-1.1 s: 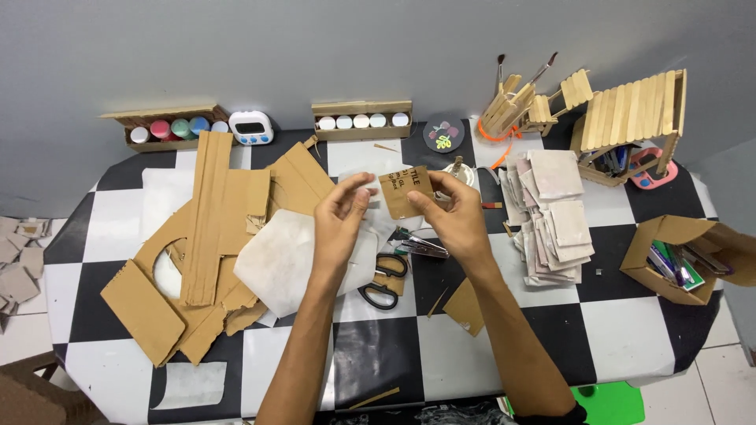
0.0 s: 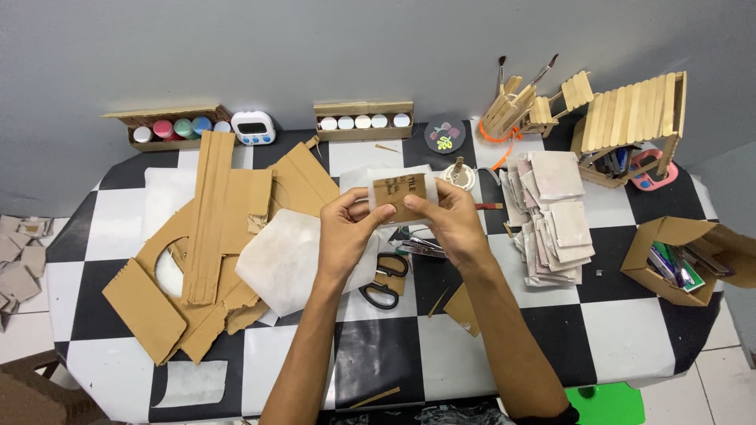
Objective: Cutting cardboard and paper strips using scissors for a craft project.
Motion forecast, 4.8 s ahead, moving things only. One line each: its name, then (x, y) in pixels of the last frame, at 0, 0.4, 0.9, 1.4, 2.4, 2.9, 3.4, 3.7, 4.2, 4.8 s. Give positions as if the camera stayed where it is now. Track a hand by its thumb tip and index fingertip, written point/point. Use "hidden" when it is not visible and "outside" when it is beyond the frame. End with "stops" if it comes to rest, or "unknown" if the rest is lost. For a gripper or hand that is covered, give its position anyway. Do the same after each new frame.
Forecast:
printed cardboard square with white paper backing: (399, 197) (410, 193) (394, 194) (401, 182) (383, 179) (386, 185) stops
glue-coated wooden stick: (457, 166) (457, 166) (457, 166) (457, 166) hidden hidden (464, 171) (464, 170) (465, 172) (512, 163)
left hand: (396, 208)/(388, 186) (355, 184)/(353, 163) (390, 197)/(384, 179) (396, 183)/(391, 168) (377, 180)/(367, 161) (380, 188)/(370, 171) (373, 193)/(363, 175) (371, 192)/(358, 173) (373, 194)/(360, 174) (377, 193)/(361, 170)
right hand: (405, 199)/(407, 180) (413, 190)/(413, 175) (410, 195)/(418, 175) (503, 148)/(489, 171) (454, 168)/(452, 166) (460, 170)/(459, 168) (469, 164)/(468, 162) (467, 165)/(466, 164) (464, 169)/(462, 167) (549, 156)/(546, 153)

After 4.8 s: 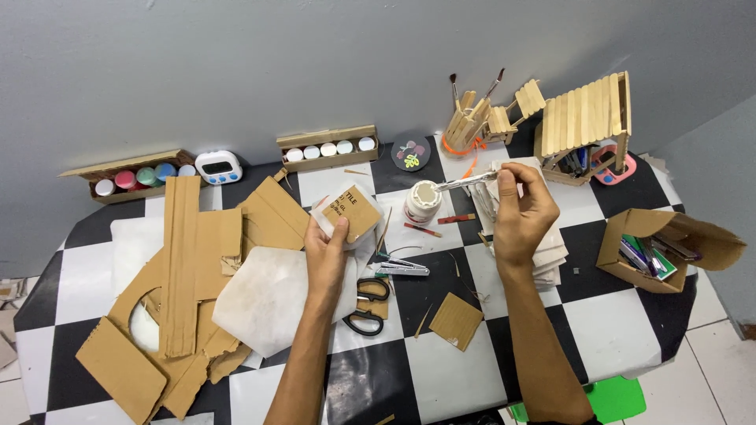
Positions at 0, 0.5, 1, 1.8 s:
printed cardboard square with white paper backing: (351, 214) (350, 216) (337, 216) (329, 214)
glue-coated wooden stick: (470, 179) (450, 178) (392, 179) (360, 211)
left hand: (346, 221)/(329, 199) (343, 217)/(339, 205) (326, 218)/(323, 207) (323, 216)/(323, 211)
right hand: (504, 169)/(500, 166) (498, 170)/(492, 168) (411, 212)/(415, 209) (384, 234)/(383, 231)

